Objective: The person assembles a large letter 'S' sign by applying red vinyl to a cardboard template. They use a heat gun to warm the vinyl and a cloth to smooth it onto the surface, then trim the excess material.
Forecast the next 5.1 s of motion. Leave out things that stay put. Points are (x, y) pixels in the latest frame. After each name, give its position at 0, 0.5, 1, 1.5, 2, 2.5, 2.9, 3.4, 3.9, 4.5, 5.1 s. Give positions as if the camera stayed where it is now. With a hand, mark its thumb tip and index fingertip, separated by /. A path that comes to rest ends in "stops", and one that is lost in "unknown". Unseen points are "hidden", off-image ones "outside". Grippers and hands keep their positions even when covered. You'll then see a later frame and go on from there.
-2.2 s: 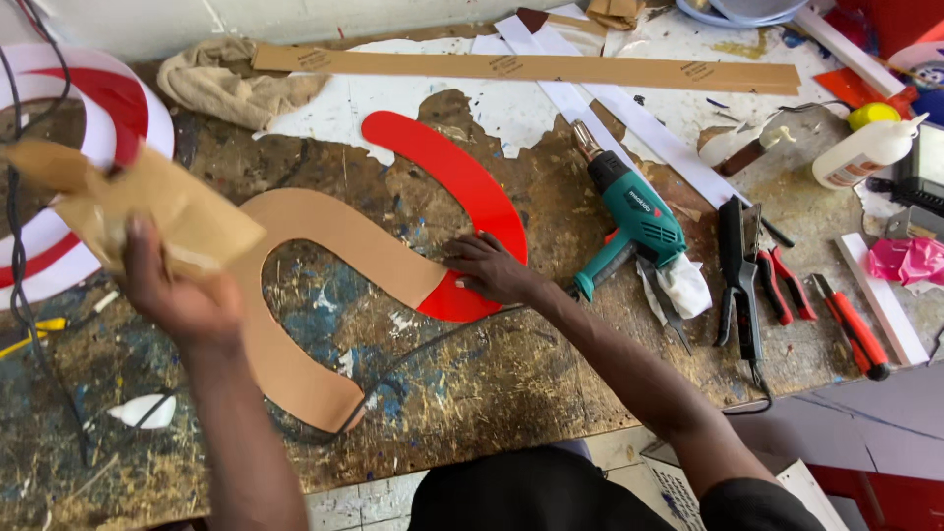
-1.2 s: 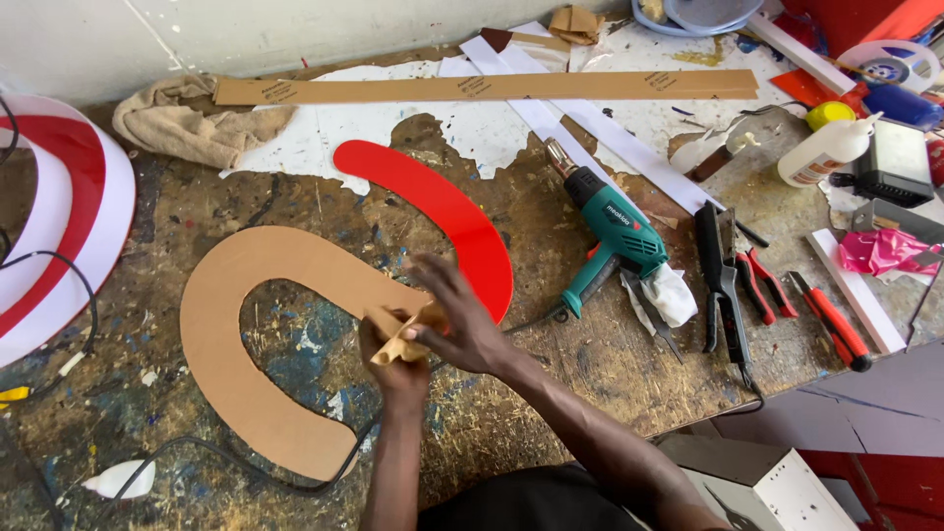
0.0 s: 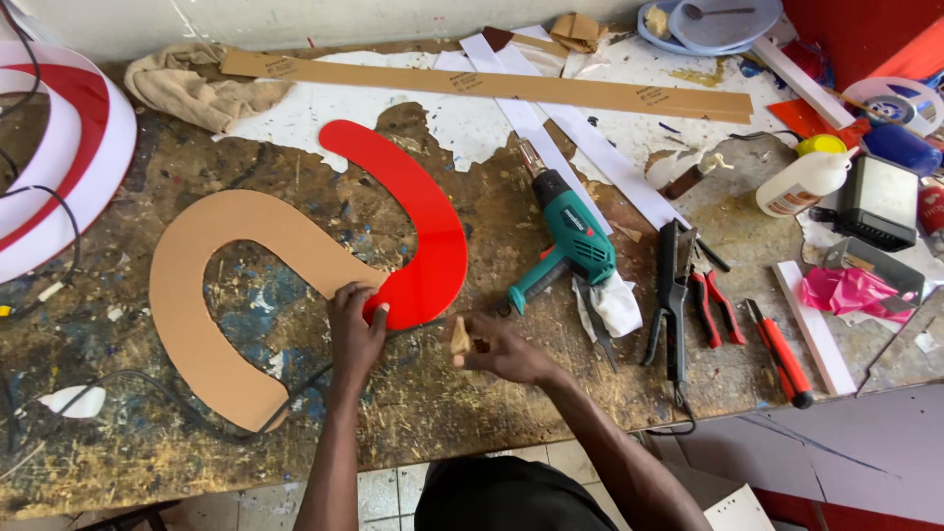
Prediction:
red letter S cutout: (336, 274) (334, 270) (332, 269) (331, 254) (340, 272) (350, 269) (347, 267) (350, 262) (352, 262) (351, 260) (376, 261)
crumpled piece of brown backing paper: (460, 341) (612, 10) (609, 19) stops
long piece of brown backing paper: (184, 251) (184, 251) (184, 251) (171, 329) (206, 352) (204, 333) (200, 335) (194, 337) (210, 335) (202, 333) (216, 316)
left hand: (387, 305)/(380, 297) (382, 302)/(376, 298) (360, 324)/(355, 263) (398, 285)/(377, 244) (376, 290)/(372, 277) (381, 291)/(374, 276) (381, 292)/(374, 278) (380, 293)/(374, 278) (381, 291)/(374, 278) (379, 269)/(379, 254) (403, 249)/(405, 254)
right hand: (458, 365)/(449, 323) (553, 252)/(526, 239) (395, 332)/(405, 293) (422, 226)/(417, 193) (407, 219)/(398, 217) (408, 222)/(397, 226) (399, 223)/(398, 222) (394, 221)/(398, 218) (400, 224)/(399, 221) (385, 238)/(399, 229) (421, 257)/(436, 224)

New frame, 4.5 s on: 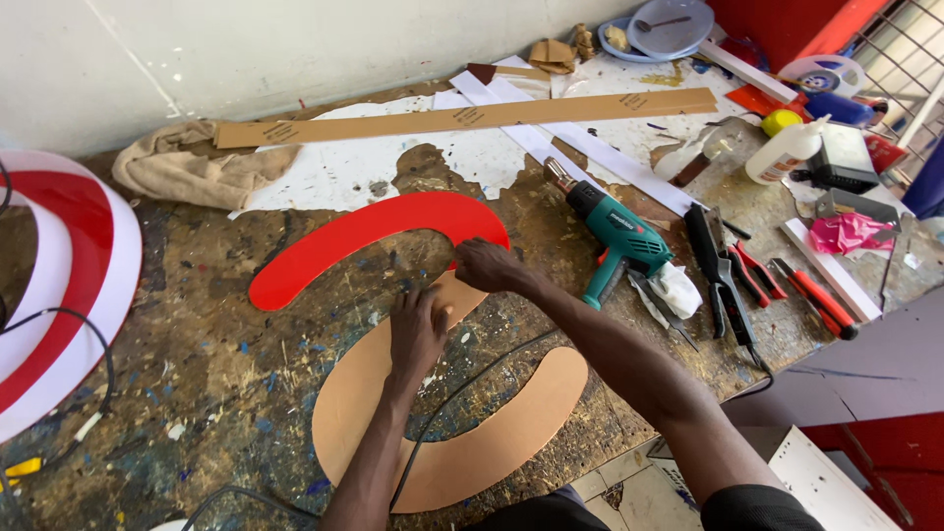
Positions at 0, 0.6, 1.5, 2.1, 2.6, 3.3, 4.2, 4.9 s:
red letter S cutout: (431, 305) (443, 302) (480, 298) (490, 321) (494, 311) (494, 311) (500, 305) (513, 328)
teal heat gun: (619, 229) (619, 229) (619, 229) (619, 229) (632, 218) (502, 166) (532, 233) (532, 233)
long piece of brown backing paper: (342, 413) (347, 400) (477, 334) (491, 358) (518, 334) (524, 334) (502, 334) (553, 355)
left hand: (452, 309)/(445, 294) (470, 284)/(470, 288) (500, 325)/(506, 327) (521, 370)/(523, 362) (524, 338)/(500, 334) (501, 349)/(487, 336) (505, 336)/(501, 326) (561, 367)/(564, 376)
right hand: (443, 278)/(452, 267) (479, 288)/(483, 254) (473, 264)/(469, 229) (491, 274)/(478, 241) (596, 302)/(585, 289) (484, 217)/(470, 223) (575, 325)/(554, 307) (523, 356)/(489, 331)

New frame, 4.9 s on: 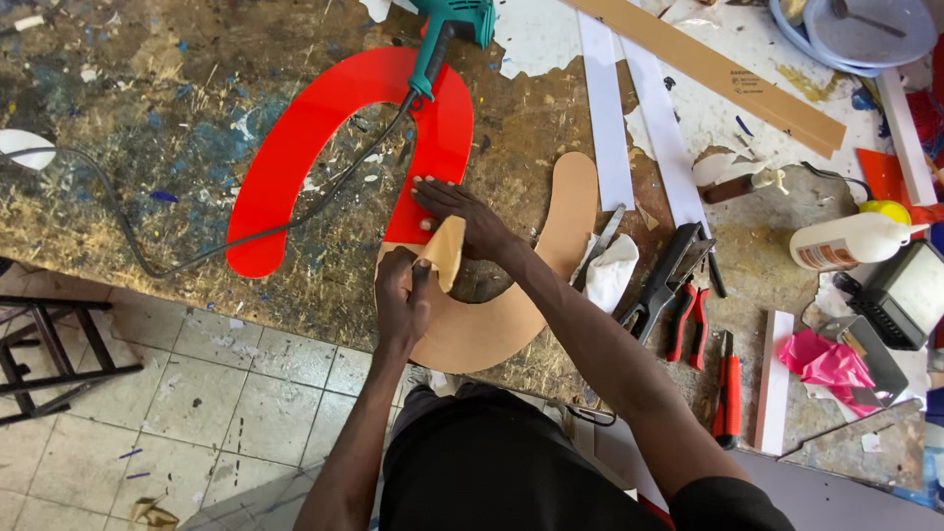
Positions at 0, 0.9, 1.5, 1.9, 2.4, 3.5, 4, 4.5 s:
red letter S cutout: (422, 204) (429, 190) (425, 199) (414, 162) (408, 177) (407, 177) (415, 169) (416, 175)
long piece of brown backing paper: (440, 254) (434, 250) (500, 276) (476, 234) (407, 208) (493, 248) (465, 228) (489, 232)
left hand: (427, 262)/(432, 276) (451, 254)/(447, 191) (455, 230)/(453, 225) (443, 200)/(440, 190) (448, 231)/(435, 191) (457, 269)/(451, 250) (448, 233)/(444, 221) (451, 250)/(464, 228)
right hand: (408, 231)/(396, 189) (419, 274)/(419, 268) (488, 286)/(487, 301) (478, 273)/(489, 264) (387, 286)/(430, 237) (513, 304)/(518, 275) (398, 322)/(476, 255) (468, 304)/(505, 266)

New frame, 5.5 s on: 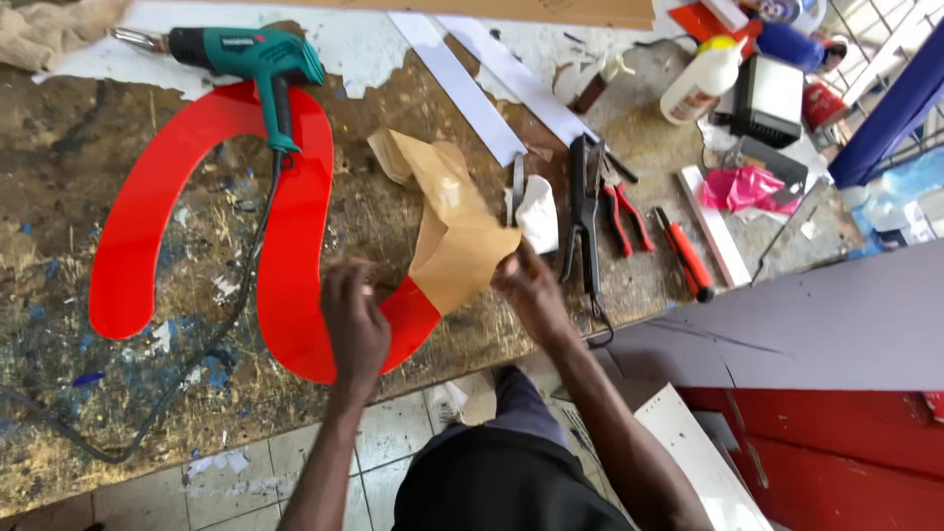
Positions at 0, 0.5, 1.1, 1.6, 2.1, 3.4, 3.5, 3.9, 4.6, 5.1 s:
long piece of brown backing paper: (454, 221) (406, 217) (432, 197) (541, 70) (417, 154) (535, 14) stops
small piece of brown backing paper: hidden hidden hidden (437, 217) (437, 217) (439, 187) stops
left hand: (364, 291)/(366, 262) (406, 287)/(401, 269) (425, 286)/(408, 258) (427, 288)/(423, 270) (429, 288)/(423, 283) (411, 291)/(395, 260) (411, 292)/(395, 260) (412, 291)/(397, 261) (414, 291)/(409, 268) (418, 290)/(422, 277)
right hand: (495, 264)/(508, 227) (434, 299)/(429, 280) (462, 200)/(476, 217) (583, 58)/(580, 53) (455, 166)/(452, 165) (406, 263)/(417, 263) (409, 262)/(417, 262) (420, 261)/(418, 259) (408, 261)/(416, 256) (432, 229)/(430, 215)

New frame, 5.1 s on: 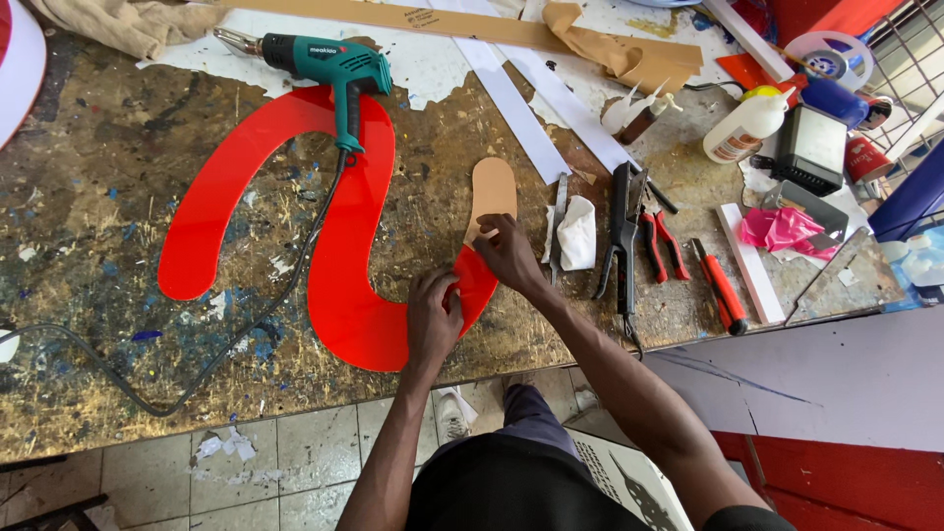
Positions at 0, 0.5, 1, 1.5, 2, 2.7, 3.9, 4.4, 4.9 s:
red letter S cutout: (345, 232) (345, 226) (342, 232) (343, 219) (343, 232) (334, 249) (334, 240) stops
small piece of brown backing paper: (493, 195) (491, 193) (490, 186) (498, 162) (496, 188) (492, 215) (459, 273) hidden hidden
left hand: (455, 294)/(460, 282) (486, 276)/(478, 256) (489, 274)/(481, 253) (490, 273)/(482, 251) (450, 288)/(455, 261) (500, 283)/(493, 251) (431, 265)/(450, 250) (434, 267)/(453, 245) (395, 273)/(434, 255)
right hand: (475, 237)/(474, 225) (472, 233)/(470, 234) (499, 195)/(499, 194) (521, 168)/(516, 158) (477, 231)/(485, 183) (491, 238)/(476, 232) (463, 281)/(446, 248) (446, 293)/(435, 269) (450, 308)/(428, 303)

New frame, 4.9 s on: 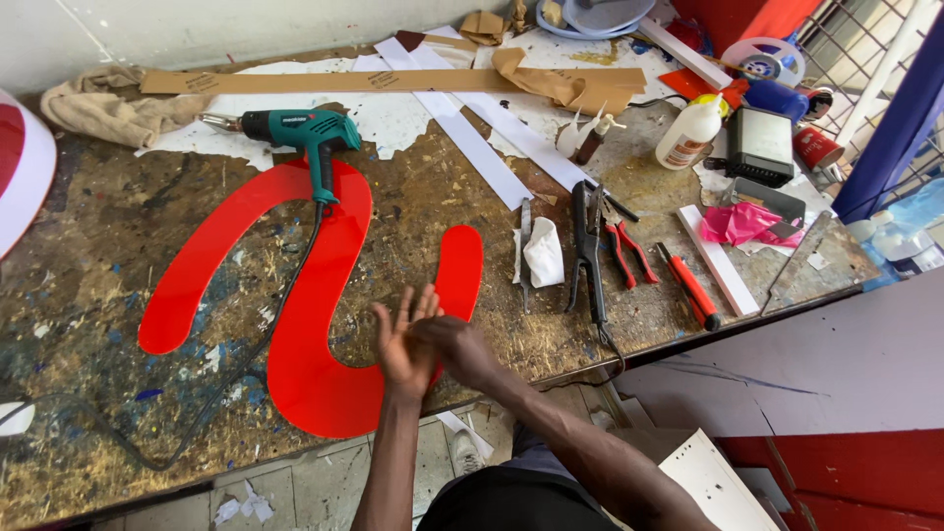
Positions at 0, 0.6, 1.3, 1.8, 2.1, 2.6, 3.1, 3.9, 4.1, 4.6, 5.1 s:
red letter S cutout: (314, 288) (314, 288) (308, 290) (319, 303) (343, 298) (357, 298) (409, 223) (264, 139) (287, 127) (411, 149) (407, 249)
small piece of brown backing paper: hidden (458, 311) (518, 167) stops
left hand: (374, 312)/(413, 291) (446, 324)/(450, 313) (444, 415)/(413, 354) (431, 418)/(426, 367) (470, 408)/(466, 361) (450, 421)/(451, 382) (401, 303)/(400, 278) (131, 170)/(114, 166) (157, 158)/(154, 153) (366, 237)/(372, 219) (402, 337)/(407, 308)
right hand: (430, 340)/(408, 337) (472, 324)/(452, 312) (456, 340)/(449, 290) (464, 308)/(459, 267) (501, 259)/(501, 238) (507, 270)/(508, 258) (627, 201)/(588, 204) (446, 271)/(440, 255) (448, 282)/(440, 269) (513, 241)/(470, 209) (581, 277)/(535, 268)

